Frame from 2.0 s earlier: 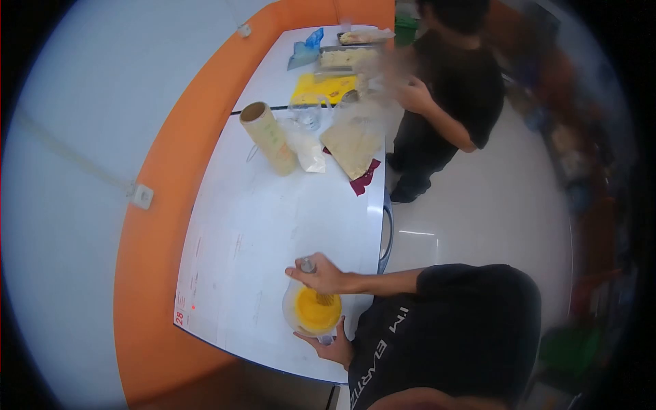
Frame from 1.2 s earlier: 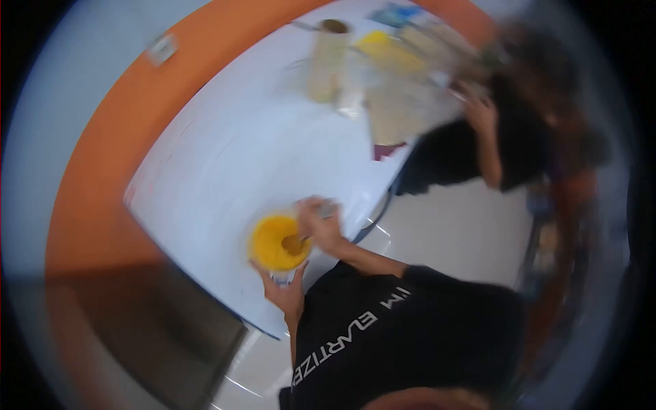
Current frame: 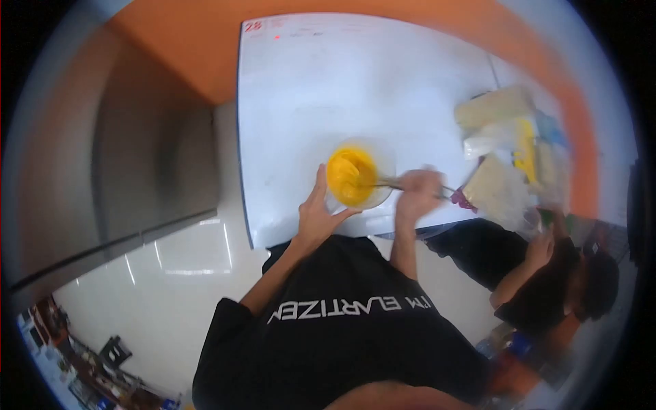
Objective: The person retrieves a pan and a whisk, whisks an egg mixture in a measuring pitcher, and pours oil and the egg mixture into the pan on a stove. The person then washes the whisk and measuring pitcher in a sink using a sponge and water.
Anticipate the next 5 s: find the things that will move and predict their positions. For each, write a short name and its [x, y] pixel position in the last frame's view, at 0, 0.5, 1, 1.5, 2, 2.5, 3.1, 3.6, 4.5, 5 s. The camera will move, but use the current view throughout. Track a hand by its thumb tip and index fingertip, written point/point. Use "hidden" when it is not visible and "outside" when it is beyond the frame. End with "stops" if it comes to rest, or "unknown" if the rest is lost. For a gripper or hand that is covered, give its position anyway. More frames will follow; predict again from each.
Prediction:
clear plastic measuring pitcher: [358, 175] [362, 173] [358, 181] [365, 181] [363, 178] [364, 176] [354, 166] [347, 175] [350, 183] [339, 180]
metal whisk: [398, 184] [394, 198] [405, 198] [412, 201] [407, 195] [413, 190] [391, 180] [391, 193] [393, 194] [381, 184]
left hand: [358, 216]/[322, 171] [359, 213]/[324, 166] [356, 217]/[321, 170] [362, 220]/[325, 172] [361, 217]/[327, 168] [367, 208]/[334, 162] [353, 196]/[318, 151] [343, 209]/[311, 164] [349, 215]/[316, 170] [337, 211]/[305, 167]
right hand: [439, 177]/[428, 194] [426, 182]/[417, 198] [417, 184]/[410, 197] [431, 190]/[428, 204] [417, 174]/[411, 188] [416, 168]/[409, 178] [429, 170]/[422, 187] [409, 176]/[406, 196] [413, 174]/[407, 192] [403, 168]/[401, 187]

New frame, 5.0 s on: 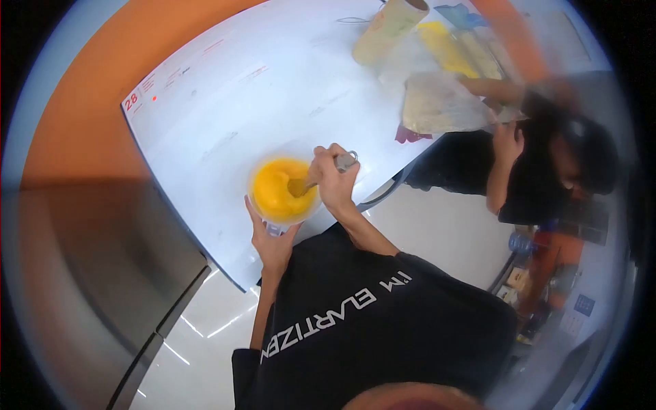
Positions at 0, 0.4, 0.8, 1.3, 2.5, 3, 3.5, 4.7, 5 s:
clear plastic measuring pitcher: [284, 190] [282, 192] [286, 192] [282, 204] [304, 212] [312, 205] [327, 206] [315, 214] [324, 194]
metal whisk: [320, 174] [338, 172] [337, 180] [349, 161] [360, 200] [334, 204] [343, 206] [345, 210] [371, 171]
left hand: [299, 218]/[247, 197] [296, 219]/[244, 198] [300, 224]/[250, 202] [304, 229]/[256, 210] [314, 240]/[270, 220] [324, 236]/[277, 212] [337, 239]/[290, 215] [328, 237]/[281, 216] [337, 220]/[297, 200]
right hand: [332, 146]/[340, 164] [341, 153]/[344, 176] [336, 164]/[338, 177] [345, 164]/[347, 184] [362, 210]/[367, 222] [361, 197]/[364, 214] [367, 201]/[363, 210] [357, 204]/[359, 211] [388, 175]/[387, 188]

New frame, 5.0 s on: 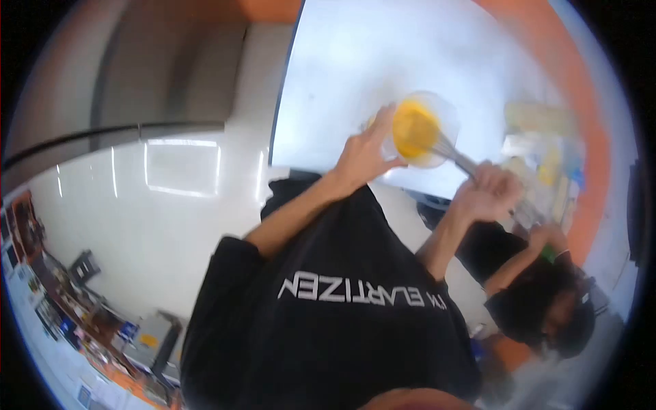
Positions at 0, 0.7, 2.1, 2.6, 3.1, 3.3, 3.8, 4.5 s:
clear plastic measuring pitcher: [421, 129] [381, 116] outside outside outside outside outside outside
metal whisk: [461, 162] [431, 149] outside outside outside outside outside outside
left hand: [404, 167]/[393, 108] [368, 155]/[353, 94] outside outside outside outside outside outside
right hand: [500, 171]/[487, 183] [464, 138]/[443, 155] outside outside outside outside outside outside

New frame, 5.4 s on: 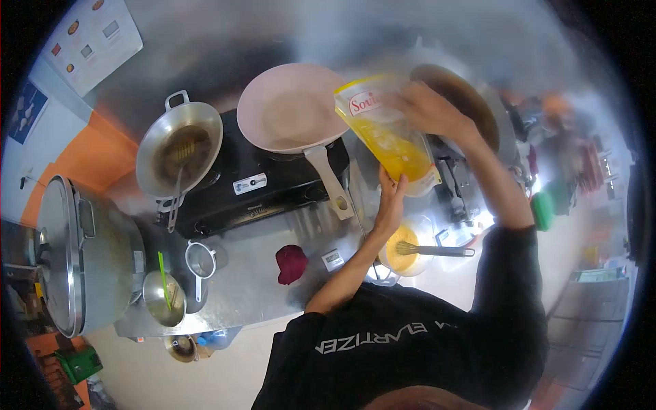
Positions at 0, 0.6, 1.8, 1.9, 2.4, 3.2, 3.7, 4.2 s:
metal whisk: [434, 250] [434, 250] [434, 250] [434, 250] [434, 250] [434, 250] [434, 250] [409, 268]
yellow cooking oil pouch: [390, 135] [379, 122] [375, 122] [373, 120] [379, 102] [463, 190] [441, 201] [441, 201]
left hand: [405, 174]/[386, 156] [410, 164]/[389, 147] [408, 166]/[387, 148] [405, 165]/[385, 148] [380, 179]/[369, 164] [410, 284]/[399, 278] [402, 280]/[392, 268] [405, 287]/[392, 277]
right hand: [391, 102]/[392, 100] [364, 88]/[370, 85] [357, 84]/[361, 80] [358, 83]/[360, 77] [398, 70]/[397, 83] [477, 194]/[474, 197] [464, 233]/[476, 208] [414, 275]/[415, 268]

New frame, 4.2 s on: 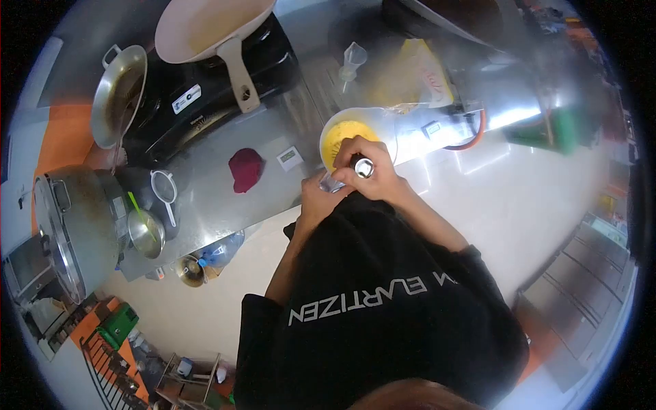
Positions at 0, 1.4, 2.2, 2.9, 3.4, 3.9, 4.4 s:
clear plastic measuring pitcher: [351, 141] [344, 161] [345, 167] [345, 160] [355, 161] [357, 157] [353, 156]
metal whisk: [358, 161] [379, 169] [382, 167] [404, 161] [387, 162] [393, 162] [398, 153]
left hand: [359, 186]/[345, 173] [347, 201]/[334, 185] [353, 204]/[337, 183] [350, 194]/[331, 182] [355, 200]/[341, 187] [350, 193]/[339, 181] [349, 193]/[334, 180]
right hand: [344, 171]/[352, 161] [419, 149]/[408, 161] [417, 145]/[413, 154] [421, 140]/[412, 148] [427, 139]/[420, 149] [425, 139]/[423, 150] [424, 131]/[421, 138]

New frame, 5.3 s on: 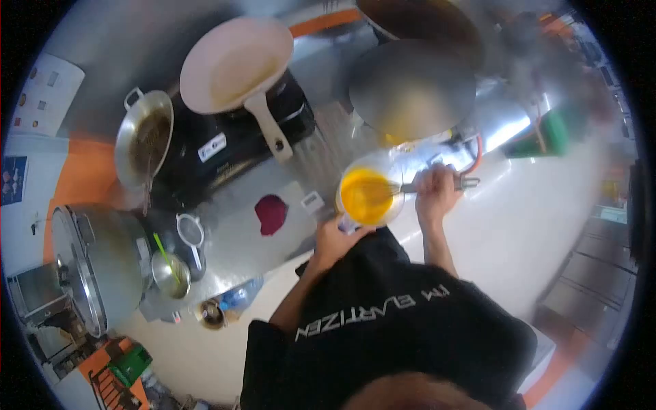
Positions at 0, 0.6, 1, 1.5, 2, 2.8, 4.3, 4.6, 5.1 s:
clear plastic measuring pitcher: [369, 194] [364, 192] [362, 183] [366, 179] [366, 180] [370, 179] stops
metal whisk: [413, 189] [388, 187] [385, 202] [387, 210] stops
pink frying pan: [237, 67] [237, 67] [237, 67] [237, 67] [234, 65] [233, 65] [212, 68] [216, 54] [227, 72]
left hand: [371, 229]/[355, 219] [368, 227]/[350, 220] [371, 221]/[360, 211] [331, 209]/[332, 201] [250, 119]/[255, 123] [263, 132]/[265, 131] [231, 158]/[234, 143] [219, 162]/[230, 139] [244, 159]/[243, 159]
right hand: [426, 166]/[423, 175] [406, 157]/[408, 169] [383, 196]/[385, 195] [388, 211]/[388, 200] [381, 208]/[378, 198] stops

